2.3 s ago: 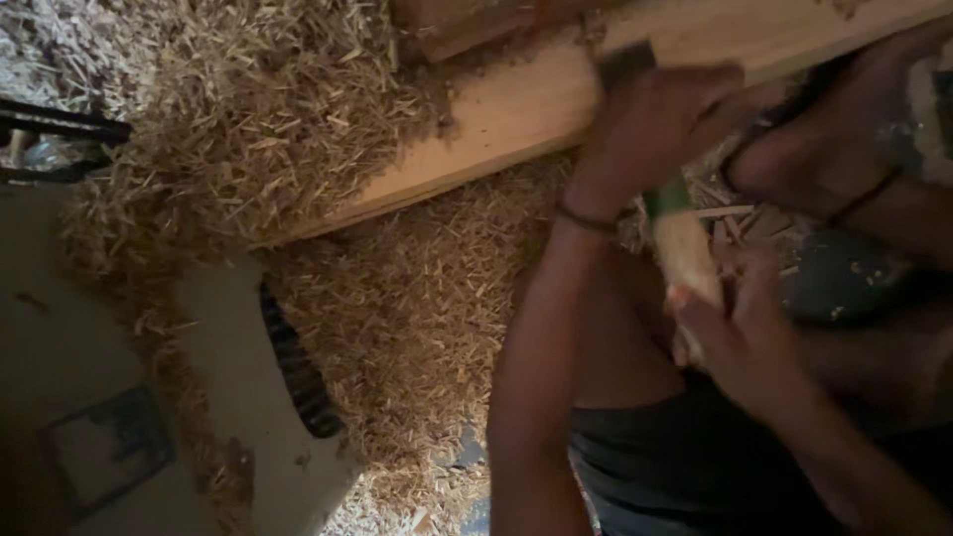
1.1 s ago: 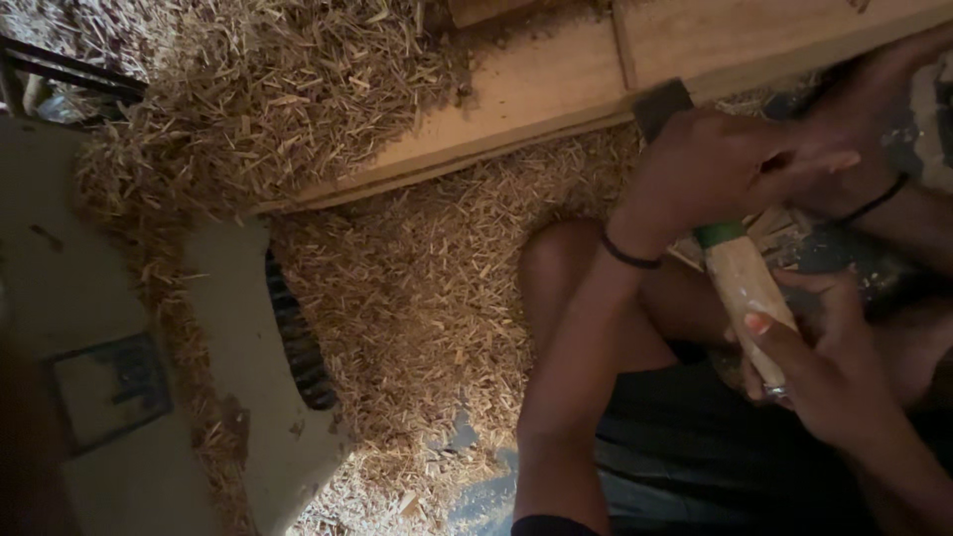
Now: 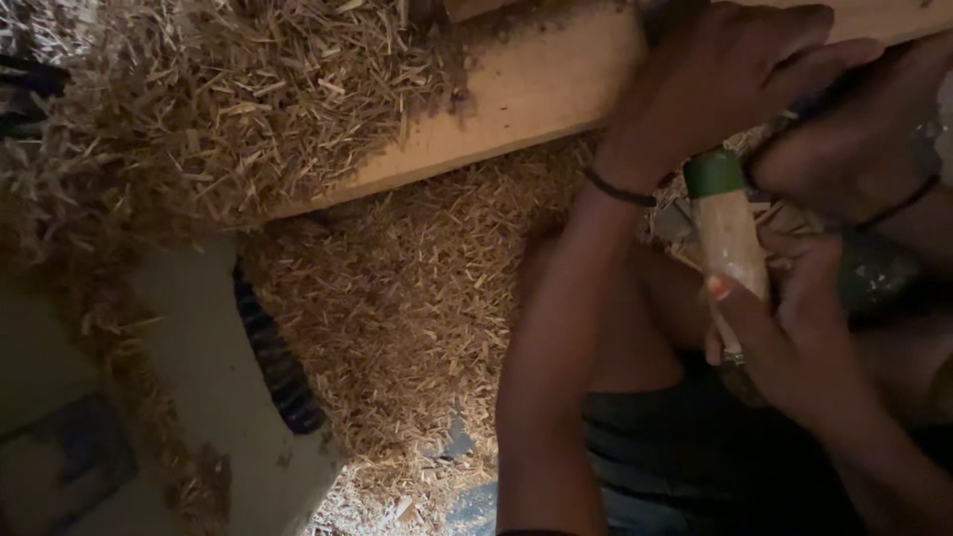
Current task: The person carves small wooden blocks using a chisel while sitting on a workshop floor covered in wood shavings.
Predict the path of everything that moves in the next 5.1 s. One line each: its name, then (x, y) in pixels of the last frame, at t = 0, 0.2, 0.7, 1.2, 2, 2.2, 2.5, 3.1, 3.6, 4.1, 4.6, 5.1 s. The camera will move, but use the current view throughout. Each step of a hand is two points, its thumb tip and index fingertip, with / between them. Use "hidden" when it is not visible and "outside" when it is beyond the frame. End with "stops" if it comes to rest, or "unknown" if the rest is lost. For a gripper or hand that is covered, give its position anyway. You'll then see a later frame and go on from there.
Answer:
wood-handled chisel with green collar: (715, 176) (708, 161) (796, 123) (789, 190) (748, 241) (745, 239) (741, 243) stops
left hand: (836, 70)/(816, 51) (835, 33)/outside (678, 137)/(644, 138) (661, 109)/(644, 48) (850, 176)/(908, 153) (831, 176)/(883, 151) (812, 167)/(852, 144) (818, 163)/(843, 137) (809, 170)/(822, 147) (813, 166)/(845, 144) (809, 180)/(833, 150) (797, 159)/(790, 138)
right hand: (719, 279)/(758, 244) (710, 269)/(734, 235) (818, 225)/(828, 204) (812, 276)/(840, 250) (785, 338)/(809, 300) (787, 338)/(812, 294) (781, 338)/(808, 297) (786, 333)/(806, 294) (779, 337)/(775, 291) (775, 339)/(763, 302) (775, 339)/(767, 313) (768, 334)/(773, 303)

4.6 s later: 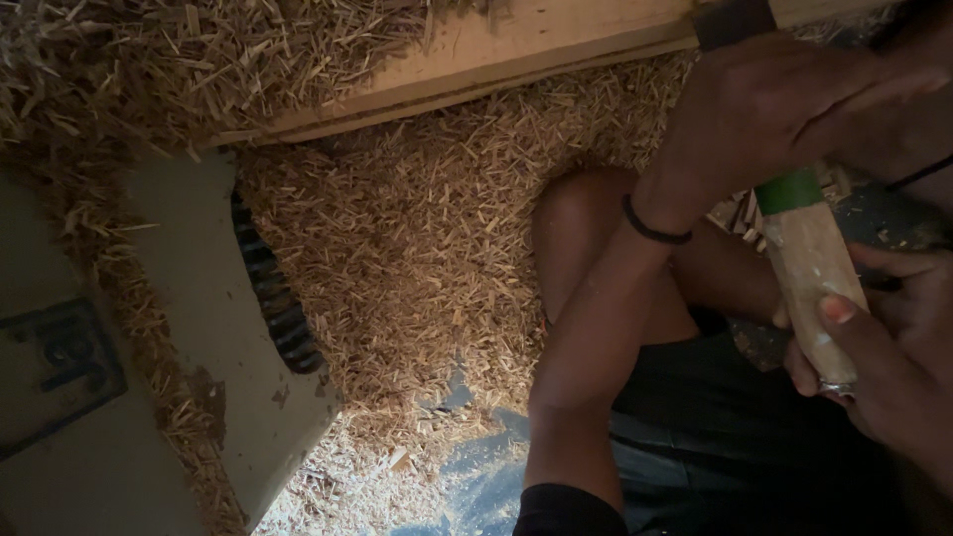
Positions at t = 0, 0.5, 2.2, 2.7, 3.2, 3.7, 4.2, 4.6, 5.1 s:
wood-handled chisel with green collar: (788, 192) (780, 188) (746, 66) (792, 54) (837, 106) (844, 106) (865, 121) (869, 161) (840, 197)
left hand: (887, 109)/(931, 69) (872, 85)/(866, 60) unknown
right hand: (814, 293)/(800, 266) (804, 287)/(808, 255) (729, 175)/(789, 135) (790, 170)/(814, 141) (830, 199)/(873, 173) (851, 209)/(894, 182) (887, 230)/(917, 193) (889, 270)/(922, 230) (862, 293)/(888, 247)

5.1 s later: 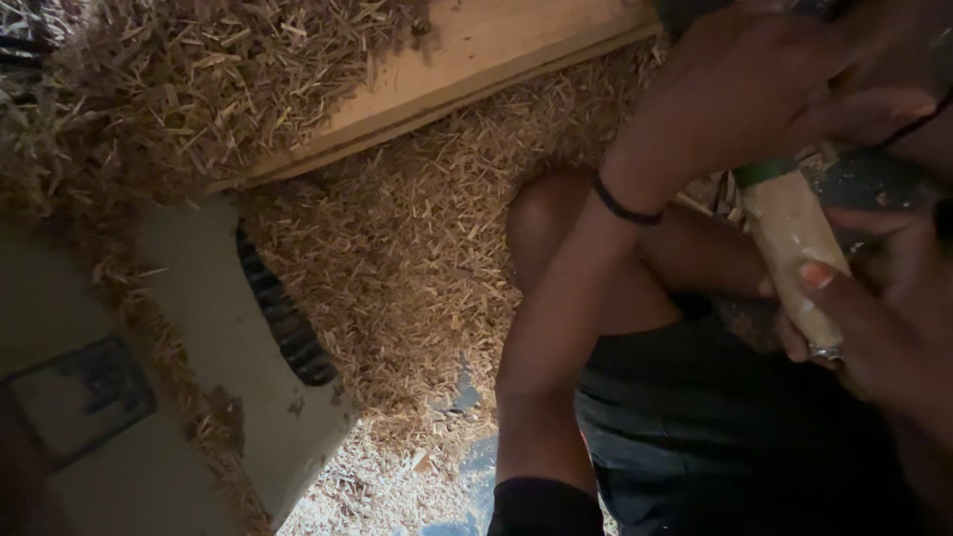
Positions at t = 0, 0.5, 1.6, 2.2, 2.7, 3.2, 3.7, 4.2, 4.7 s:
wood-handled chisel with green collar: (765, 171) (740, 170) (687, 54) (793, 153) (754, 165) (741, 165) (733, 156) (712, 100) (687, 71)
left hand: (909, 120)/(830, 82) (844, 94)/(829, 66) outside (928, 67)/(902, 47) (858, 72)/(907, 46) (847, 59)/(849, 13) (826, 33)/outside unknown
right hand: (804, 262)/(833, 215) (785, 272)/(815, 226) (705, 162)/(738, 125) (817, 247)/(830, 209) (799, 254)/(801, 211) (783, 260)/(809, 218) (745, 255)/(782, 222) (715, 202)/(730, 182) (701, 169)/(741, 133)

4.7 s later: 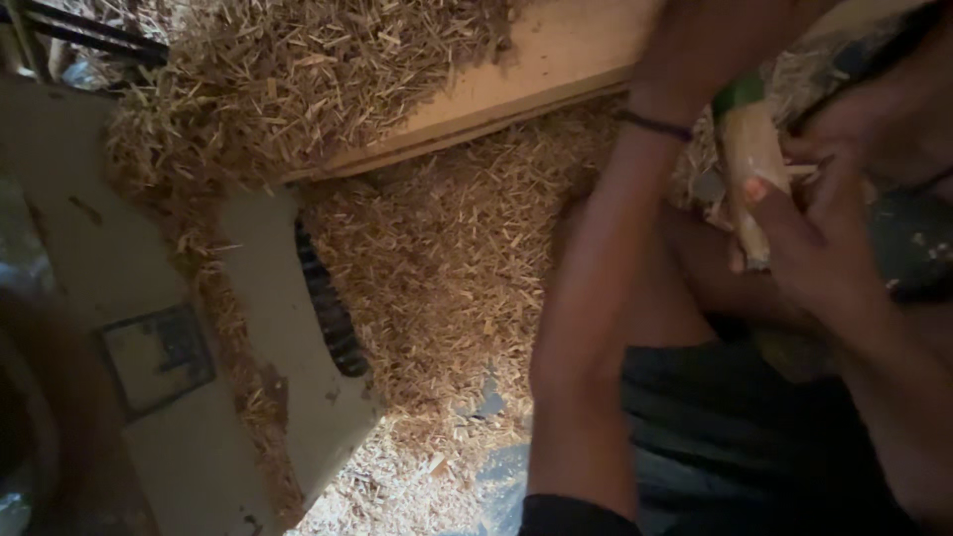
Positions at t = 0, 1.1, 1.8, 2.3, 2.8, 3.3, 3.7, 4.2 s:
wood-handled chisel with green collar: (739, 97) (773, 191) (761, 160) (741, 116) (719, 81) (833, 118) (843, 119) (862, 161)
right hand: (750, 188)/(786, 157) (810, 283)/(839, 244) (771, 258)/(806, 232) (744, 217)/(761, 188) (743, 177)/(761, 149) (827, 213)/(900, 180) (848, 216)/(901, 175) (888, 255)/(914, 191)

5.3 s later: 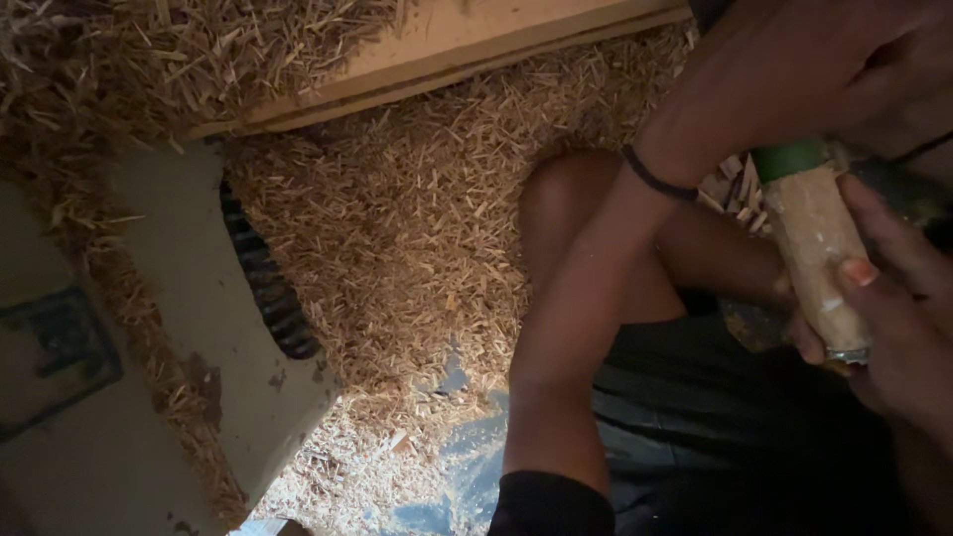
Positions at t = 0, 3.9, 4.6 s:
wood-handled chisel with green collar: (791, 159) (771, 60) (839, 148)
left hand: (928, 59)/outside outside outside
right hand: (843, 260)/(847, 184) (795, 157)/(809, 91) (842, 256)/(843, 250)

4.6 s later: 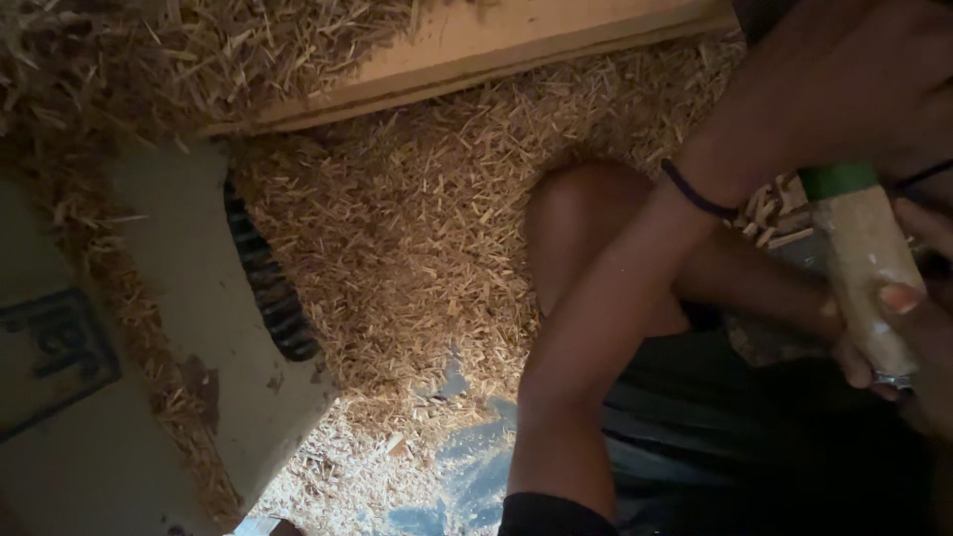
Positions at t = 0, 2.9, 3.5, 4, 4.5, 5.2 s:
wood-handled chisel with green collar: (838, 180) (900, 100) (885, 127) (870, 176) (822, 190) (818, 190)
right hand: (841, 285)/(841, 276) (860, 233)/(871, 219) (880, 248)/(941, 197) (892, 289)/(904, 209) (881, 290)/(880, 213) (860, 290)/(870, 216)

